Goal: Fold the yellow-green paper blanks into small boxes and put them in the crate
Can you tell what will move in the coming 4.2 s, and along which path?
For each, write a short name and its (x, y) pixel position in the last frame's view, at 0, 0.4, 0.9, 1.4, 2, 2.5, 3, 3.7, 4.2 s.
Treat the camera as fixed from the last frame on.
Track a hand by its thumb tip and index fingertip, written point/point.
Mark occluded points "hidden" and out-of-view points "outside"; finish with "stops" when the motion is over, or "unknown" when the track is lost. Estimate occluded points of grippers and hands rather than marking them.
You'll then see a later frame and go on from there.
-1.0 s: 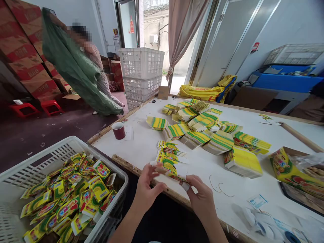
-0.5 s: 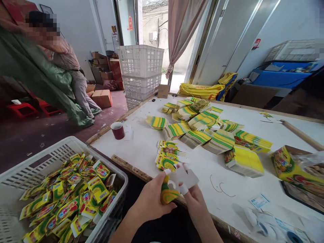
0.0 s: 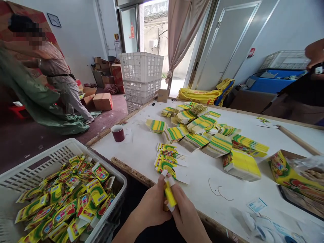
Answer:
yellow-green paper box blank: (169, 194) (164, 184) (163, 184) (161, 183) hidden hidden hidden hidden hidden
yellow-green paper box blank: (169, 169) (169, 169) (169, 169) (169, 169) (167, 168) (163, 173) (155, 182) (164, 187) (179, 198)
left hand: (170, 210)/(174, 181) (168, 186)/(159, 173) (158, 178)/(155, 168) (156, 174)/(152, 167) (109, 161)/(107, 159) (161, 184)/(157, 171) (151, 176)/(153, 174) (169, 210)/(164, 179) (179, 221)/(178, 186)
right hand: (169, 197)/(168, 177) (178, 190)/(176, 173) (174, 193)/(168, 189) (170, 195)/(166, 189) (174, 178)/(173, 168) (165, 186)/(171, 170) (156, 195)/(158, 188) (174, 194)/(166, 189) (176, 190)/(171, 177)

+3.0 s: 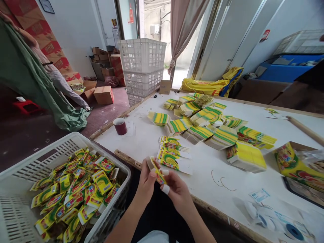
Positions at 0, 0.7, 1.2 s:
yellow-green paper box blank: (158, 173) (168, 178) (182, 189)
left hand: (155, 168)/(156, 166) (172, 199)/(167, 170) (182, 209)/(181, 177)
right hand: (160, 185)/(161, 179) (177, 185)/(169, 180) (179, 181)/(174, 169)

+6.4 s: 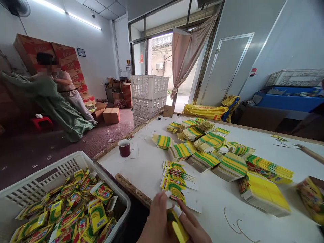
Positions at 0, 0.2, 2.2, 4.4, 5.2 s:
yellow-green paper box blank: (175, 224) (174, 210) (172, 211) hidden hidden
yellow-green paper box blank: (177, 192) (177, 192) (177, 192) (171, 212) (176, 215)
left hand: (178, 229)/(167, 196) (172, 216)/(162, 199) (166, 199)/(161, 192) (176, 233)/(172, 204) (179, 234)/(176, 201)
right hand: (185, 223)/(179, 206) (189, 218)/(188, 200) (176, 220)/(179, 202) (179, 217)/(180, 199) unknown

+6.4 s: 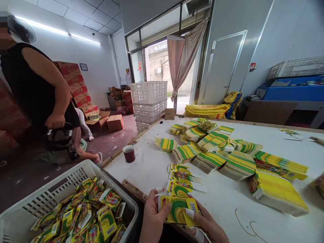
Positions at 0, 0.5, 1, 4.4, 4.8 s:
yellow-green paper box blank: (178, 211) (124, 201) (110, 198) stops
yellow-green paper box blank: (181, 191) (181, 191) (181, 193) (184, 215) (185, 217)
left hand: (172, 201)/(166, 190) (126, 186)/(126, 188) (160, 206)/(160, 198) (181, 209)/(172, 204) (179, 208)/(172, 201)
right hand: (193, 227)/(187, 211) (194, 205)/(189, 192) (199, 211)/(189, 194) unknown

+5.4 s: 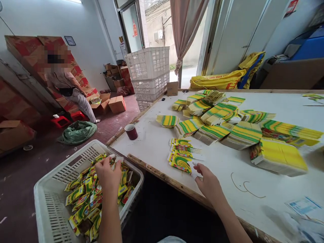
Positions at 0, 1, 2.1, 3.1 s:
yellow-green paper box blank: (109, 164) (129, 178) stops
yellow-green paper box blank: (182, 163) (167, 179) (194, 194) (181, 178)
left hand: (122, 158)/(118, 157) (157, 173)/(164, 166) (196, 211)/(194, 184) (176, 172)/(171, 168)
right hand: (195, 173)/(192, 165) (170, 193)/(172, 183) (193, 182)/(180, 173) (197, 187)/(186, 179)

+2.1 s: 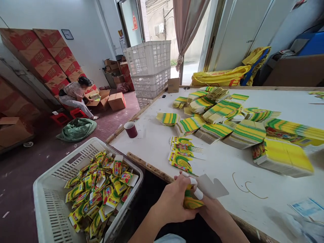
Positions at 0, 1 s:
yellow-green paper box blank: (195, 196) (181, 179)
left hand: (197, 212)/(195, 185) (177, 173)/(172, 168)
right hand: (194, 183)/(180, 173) (198, 188)/(187, 180)

